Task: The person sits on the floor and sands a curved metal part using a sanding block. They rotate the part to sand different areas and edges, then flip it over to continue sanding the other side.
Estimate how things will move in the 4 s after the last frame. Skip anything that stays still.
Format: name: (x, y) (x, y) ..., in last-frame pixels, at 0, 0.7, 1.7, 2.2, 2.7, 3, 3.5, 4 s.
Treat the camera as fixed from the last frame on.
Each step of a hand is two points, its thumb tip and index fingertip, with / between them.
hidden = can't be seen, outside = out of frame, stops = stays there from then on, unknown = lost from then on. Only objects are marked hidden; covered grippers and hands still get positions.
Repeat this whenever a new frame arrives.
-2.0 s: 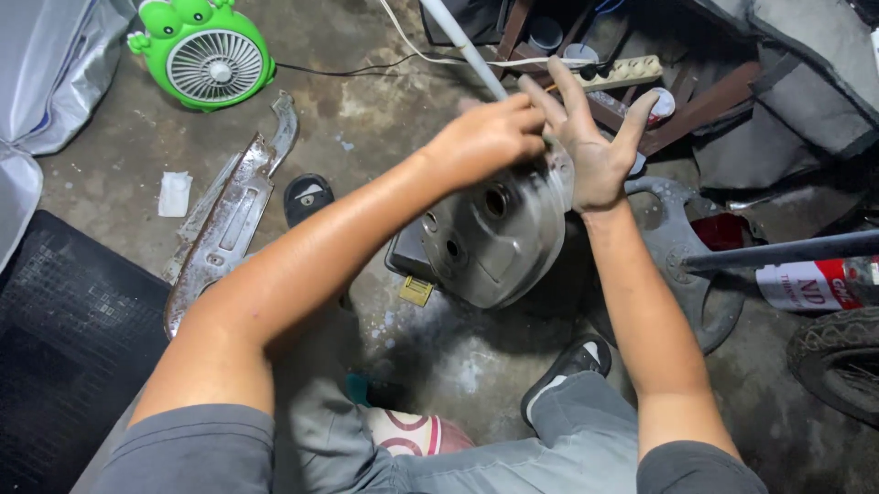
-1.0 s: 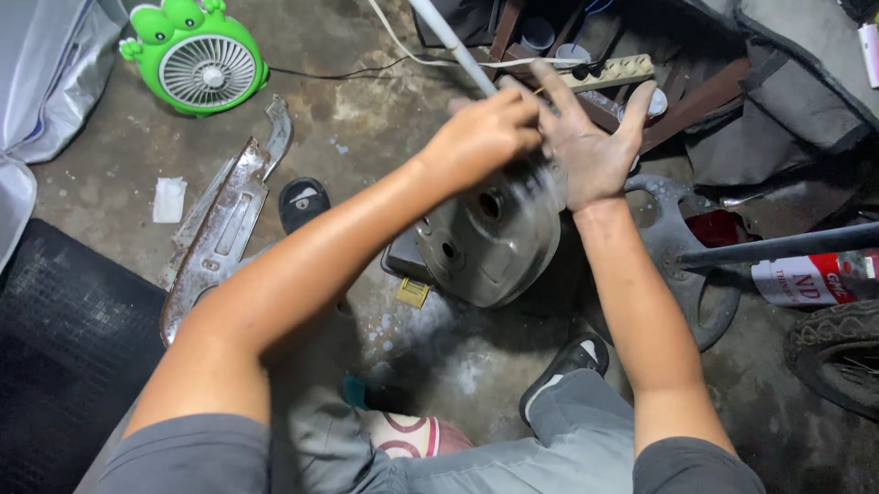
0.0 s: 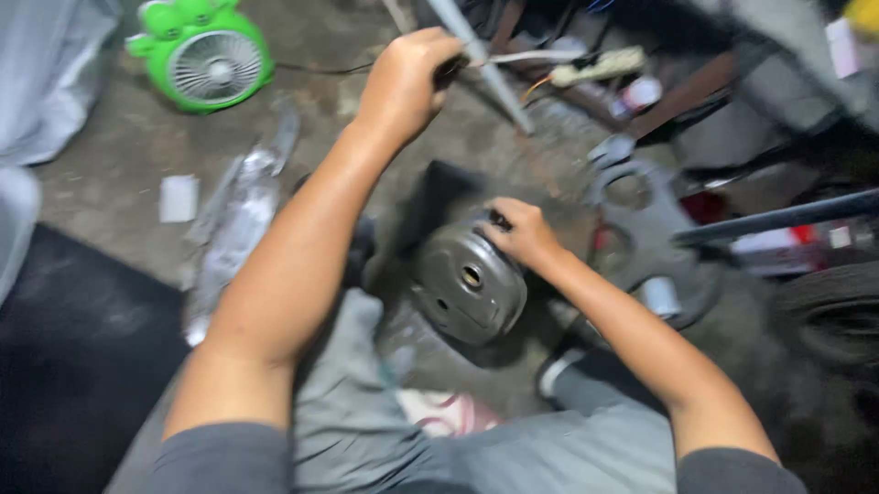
metal fuel tank with blue underside: (470, 280) (481, 354) (472, 342) (468, 341) (478, 331) (532, 265) (560, 224) (543, 235)
folded brown sandpaper: (450, 66) (340, 77) (364, 315) (363, 312) (361, 299) (405, 234) (443, 160) (359, 93)
left hand: (448, 77)/(467, 56) (378, 71)/(361, 79) (358, 297)/(341, 297) (371, 294)/(352, 312) (375, 287)/(356, 306) (410, 209)/(384, 231) (446, 154)/(445, 167) (376, 87)/(335, 82)
right hand: (483, 225)/(488, 211) (516, 332)/(539, 318) (509, 334)/(526, 332) (511, 323)/(525, 329) (519, 313)/(533, 325) (596, 251)/(612, 267) (616, 222)/(627, 232) (579, 214)/(588, 208)

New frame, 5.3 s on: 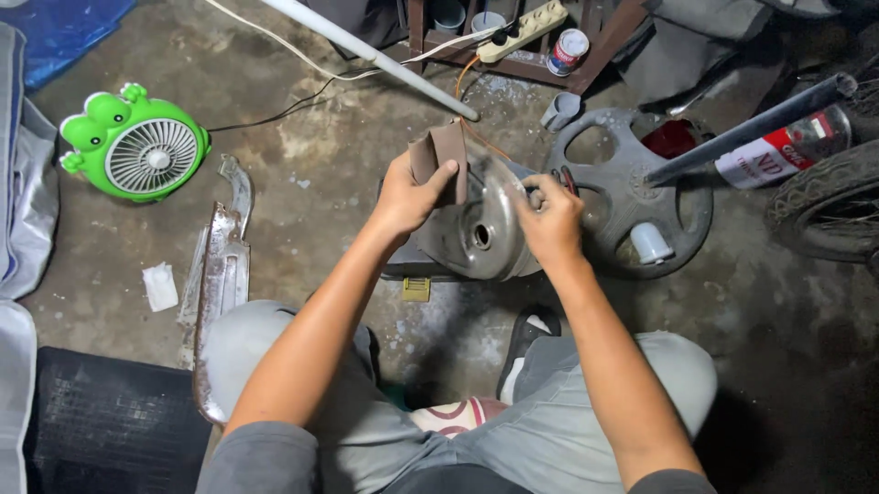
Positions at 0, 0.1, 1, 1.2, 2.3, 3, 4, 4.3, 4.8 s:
metal fuel tank with blue underside: (483, 217) (484, 216) (452, 195) (451, 191) (483, 206) (494, 202) (495, 212) stops
folded brown sandpaper: (442, 159) (439, 161) (327, 135) (329, 142) (462, 225) (477, 225) (457, 202) (443, 197) (458, 212)
left hand: (453, 163)/(451, 160) (456, 170)/(446, 174) (343, 141)/(341, 132) (344, 153)/(339, 151) (459, 227)/(468, 203) (478, 223)/(489, 206) (454, 200)/(466, 195) (442, 196)/(453, 186) (461, 213)/(470, 203)
right hand: (509, 190)/(523, 189) (522, 184)/(534, 193) (456, 164)/(460, 156) (470, 178)/(464, 165) (509, 192)/(530, 229) (540, 190)/(526, 218) (518, 200)/(524, 229) (523, 200)/(525, 226) (518, 216)/(514, 226)

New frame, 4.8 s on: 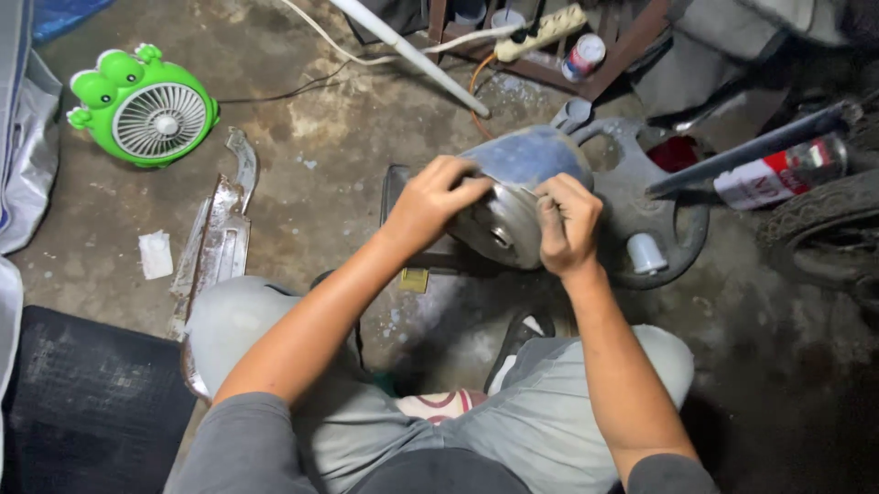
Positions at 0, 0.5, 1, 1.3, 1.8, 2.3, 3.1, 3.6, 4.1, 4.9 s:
folded brown sandpaper: (478, 189) (483, 193) (487, 191) (473, 178) (474, 168) (466, 168) (464, 167) (463, 168) (458, 176) (466, 161)
left hand: (481, 191)/(491, 182) (491, 189)/(492, 185) (494, 179)/(498, 178) (469, 173)/(473, 170) (474, 168)/(471, 159) (463, 165)/(467, 156) (475, 194)/(471, 174) (476, 194)/(468, 182) (478, 178)/(465, 178) (464, 164)/(470, 148)
right hand: (541, 194)/(533, 206) (542, 196)/(537, 211) (545, 192)/(535, 207) (545, 191)/(536, 205) (540, 197)/(536, 205) (540, 198)/(535, 206) (502, 197)/(506, 183) (520, 184)/(516, 184) (548, 170)/(545, 165) (536, 176)/(531, 173)

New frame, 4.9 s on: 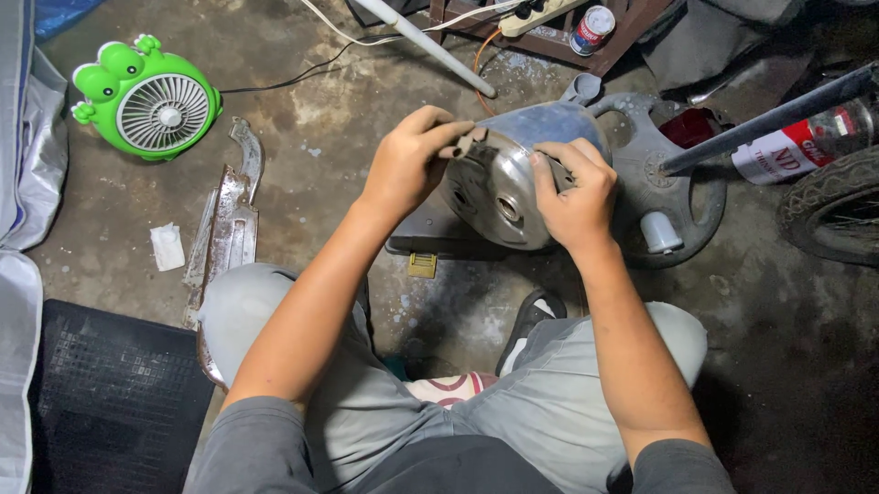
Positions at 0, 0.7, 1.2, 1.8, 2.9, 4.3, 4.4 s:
folded brown sandpaper: (464, 143) (467, 171) (491, 186) (484, 183) (506, 170) (483, 172) (480, 163)
left hand: (462, 146)/(469, 130) (461, 182)/(493, 158) (490, 186)/(514, 177) (484, 174)/(513, 161) (505, 177)/(518, 172) (492, 173)/(506, 156) (481, 163)/(498, 146)
right hand: (538, 155)/(533, 153) (530, 165)/(528, 170) (527, 169)/(523, 167) (553, 167)/(525, 161) (534, 164)/(519, 163) (536, 172)/(523, 164) (544, 168)/(527, 159)

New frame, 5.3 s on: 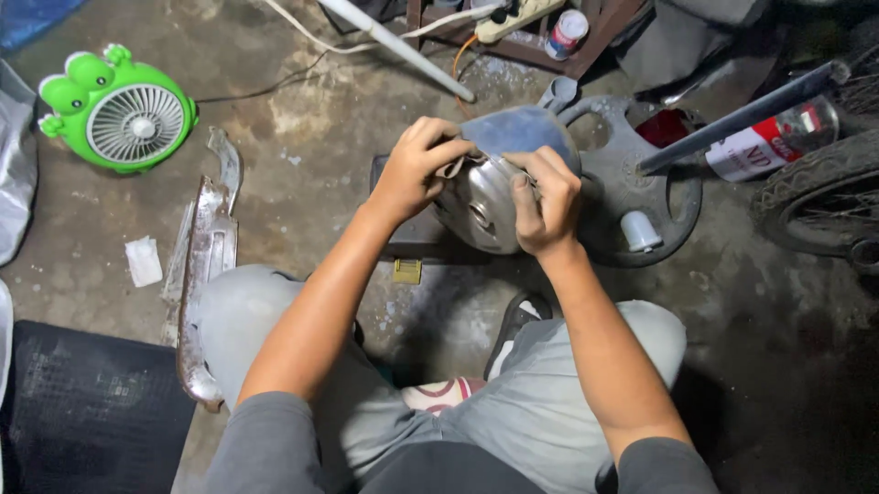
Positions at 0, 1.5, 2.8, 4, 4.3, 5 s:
folded brown sandpaper: (456, 163) (447, 161) (447, 158) (468, 184) (425, 155) (460, 181)
left hand: (447, 166)/(476, 149) (450, 154)/(467, 144) (438, 159)/(454, 144) (481, 180)/(480, 171) (429, 162)/(430, 146) (470, 165)/(477, 161)
right hand: (514, 175)/(498, 163) (511, 180)/(501, 165) (535, 172)/(511, 168) (549, 173)/(521, 173) (567, 162)/(538, 172) (534, 176)/(522, 180)

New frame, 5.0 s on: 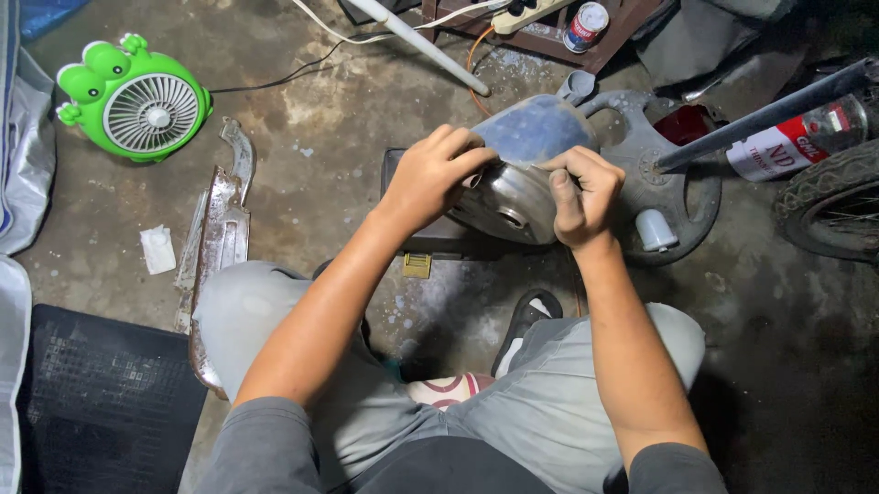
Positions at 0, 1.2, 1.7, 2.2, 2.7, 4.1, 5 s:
folded brown sandpaper: (475, 174) (478, 168) (467, 152) (493, 181) (468, 153) (482, 174) (466, 161)
left hand: (486, 158)/(494, 154) (490, 153)/(491, 155) (475, 146)/(481, 139) (509, 178)/(516, 171) (471, 149)/(490, 143) (492, 159)/(501, 157) (470, 155)/(486, 146)

